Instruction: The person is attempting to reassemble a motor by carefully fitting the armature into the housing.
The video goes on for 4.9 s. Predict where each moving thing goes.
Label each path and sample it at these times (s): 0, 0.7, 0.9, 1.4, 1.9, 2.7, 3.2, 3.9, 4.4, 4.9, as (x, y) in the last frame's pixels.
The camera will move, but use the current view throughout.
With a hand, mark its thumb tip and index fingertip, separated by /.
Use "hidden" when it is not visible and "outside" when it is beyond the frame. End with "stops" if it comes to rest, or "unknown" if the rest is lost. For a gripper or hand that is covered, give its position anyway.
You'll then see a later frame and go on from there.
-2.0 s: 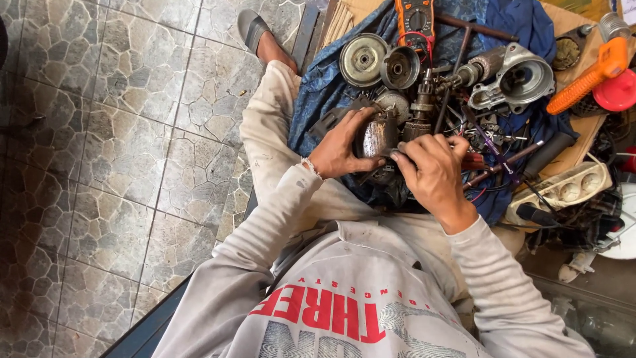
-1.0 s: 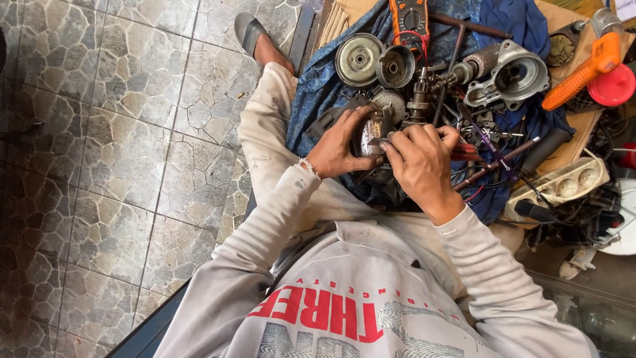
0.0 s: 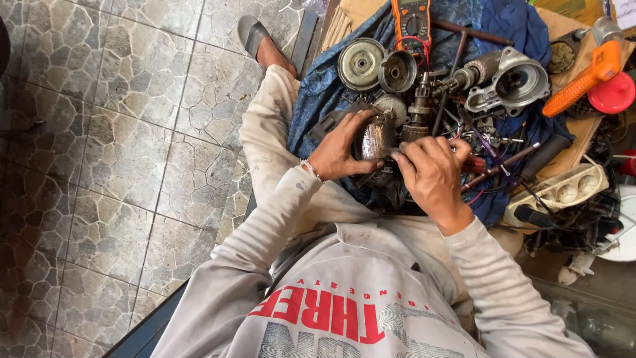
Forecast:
red utility knife: (442, 158) (440, 156) (440, 157) (436, 152) (438, 147) (477, 136) (447, 144) stops
purple toothbrush: (488, 145) (488, 145) (488, 145) (488, 145) (488, 145) (486, 140) (484, 138) (452, 153) (440, 153) (438, 151)
right hand: (397, 155)/(402, 150) (395, 148)/(401, 145) (394, 154)/(399, 150) (390, 150)/(395, 146) (388, 141)/(394, 138) (470, 118)/(479, 108) (494, 151)/(491, 142) (463, 157)/(464, 149) (447, 155)/(446, 149) (447, 155)/(443, 150)

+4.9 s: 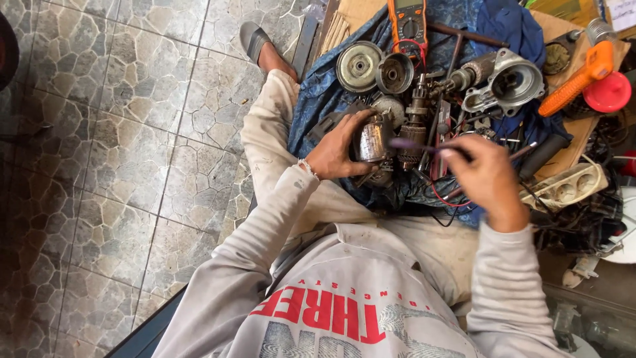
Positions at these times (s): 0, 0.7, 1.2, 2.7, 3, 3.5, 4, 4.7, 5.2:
red utility knife: (439, 139) (439, 139) (439, 139) (439, 139) (439, 139) (439, 139) (447, 135) (405, 151) (399, 129)
purple toothbrush: (435, 149) (390, 130) (388, 138) (421, 131) (431, 127) (485, 141) (475, 148) stops
left hand: (378, 168)/(372, 107) (379, 167)/(361, 99) (380, 167)/(356, 93) (364, 166)/(360, 108) (365, 167)/(362, 109) (367, 167)/(366, 116) (369, 165)/(369, 109) (379, 164)/(367, 106) (385, 166)/(366, 105)
right hand: (444, 155)/(441, 149) (405, 128)/(402, 124) (409, 131)/(402, 129) (434, 135)/(433, 132) (442, 136)/(443, 132) (475, 139)/(489, 124) (444, 144)/(456, 134) (422, 156)/(416, 146) (407, 124)/(409, 125)

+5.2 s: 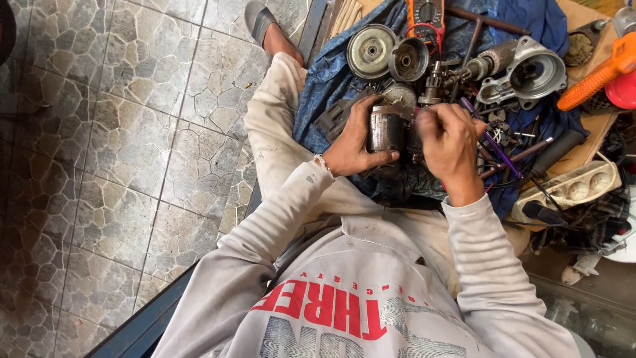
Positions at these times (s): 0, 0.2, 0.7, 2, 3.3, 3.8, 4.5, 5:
red utility knife: (429, 122) (428, 118) (442, 118) (447, 114) (449, 105) (440, 135) (459, 162) (441, 161)
left hand: (397, 158)/(380, 94) (393, 160)/(379, 95) (390, 160)/(382, 95) (389, 157)/(383, 99) (387, 157)/(381, 98) (386, 145)/(381, 90) (429, 85)/(426, 43) (390, 155)/(387, 93)
right hand: (422, 115)/(424, 116) (407, 118)/(423, 114) (400, 107)/(416, 111) (397, 109)/(415, 112) (391, 118)/(409, 114) (400, 125)/(414, 124) (411, 124)/(423, 129) (410, 145)/(417, 138)

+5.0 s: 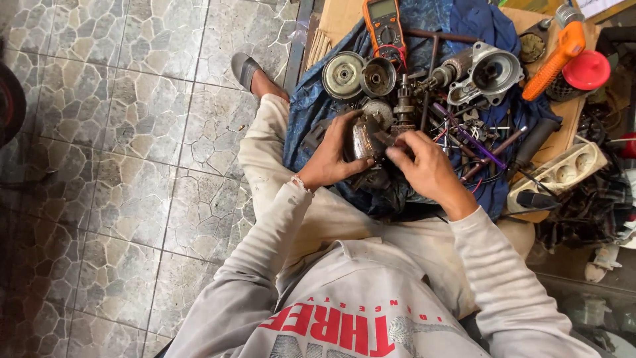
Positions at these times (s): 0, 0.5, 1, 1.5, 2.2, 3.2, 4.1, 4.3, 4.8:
red utility knife: (405, 149) (403, 156) (392, 159) (390, 158) (392, 176) (412, 155) (407, 158) (410, 143) (404, 132)
left hand: (371, 164)/(359, 109) (377, 165)/(348, 110) (367, 166)/(352, 113) (366, 163)/(343, 123) (367, 165)/(344, 128) (367, 149)/(340, 108) (365, 158)/(354, 112) (366, 152)/(361, 109) (377, 161)/(352, 119)
right hand: (389, 153)/(395, 146) (393, 161)/(397, 141) (385, 164)/(376, 146) (379, 164)/(373, 145) (379, 173)/(369, 155) (411, 153)/(405, 140) (401, 155)/(399, 143) (395, 142)/(393, 133) (384, 131)/(383, 126)

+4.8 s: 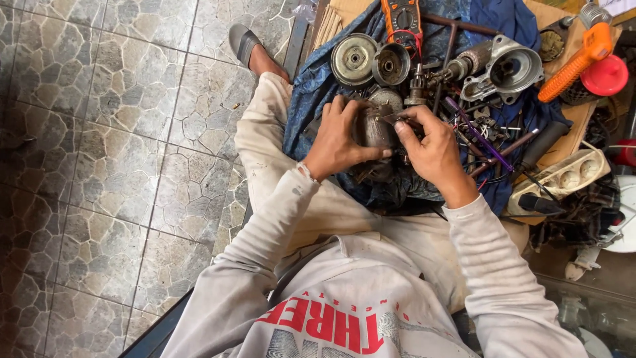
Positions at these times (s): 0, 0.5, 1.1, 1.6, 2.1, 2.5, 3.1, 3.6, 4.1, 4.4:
red utility knife: (419, 127) (420, 125) (415, 127) (413, 121) (432, 135) (432, 134) (440, 127) (440, 126) (439, 134) (439, 134)
left hand: (389, 156)/(366, 109) (368, 158)/(356, 148) (384, 163)/(364, 98) (380, 163)/(371, 105) (382, 167)/(375, 104) (382, 165)/(375, 102) (386, 164)/(380, 102) (386, 167)/(377, 102) (383, 168)/(377, 102) (381, 166)/(374, 101)
right hand: (398, 124)/(398, 118) (409, 130)/(411, 116) (391, 122)/(386, 114) (382, 117)/(387, 112) (388, 135)/(392, 129) (384, 136)/(386, 127) (385, 137)/(387, 130) (389, 127)/(392, 120) (389, 136)/(392, 129) (390, 138)/(392, 132)

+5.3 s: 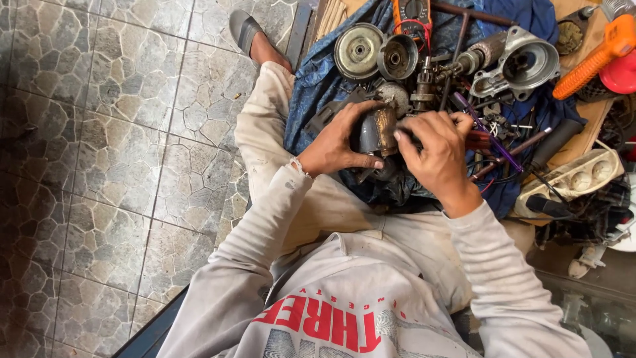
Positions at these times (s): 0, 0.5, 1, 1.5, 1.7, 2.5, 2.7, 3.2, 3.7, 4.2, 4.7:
red utility knife: (447, 137) (454, 141) (458, 135) (456, 134) (453, 135) (442, 118) (441, 119) (445, 122) (437, 113) (444, 130) (444, 126)
right hand: (397, 136)/(401, 129) (403, 140)/(407, 134) (401, 139)/(405, 134) (401, 142)/(405, 135) (397, 144)/(401, 136) (390, 121)/(393, 115) (388, 129)/(389, 120) (390, 128)/(392, 120) (387, 120)/(389, 111) (394, 138)/(393, 128) (393, 134)/(395, 124)

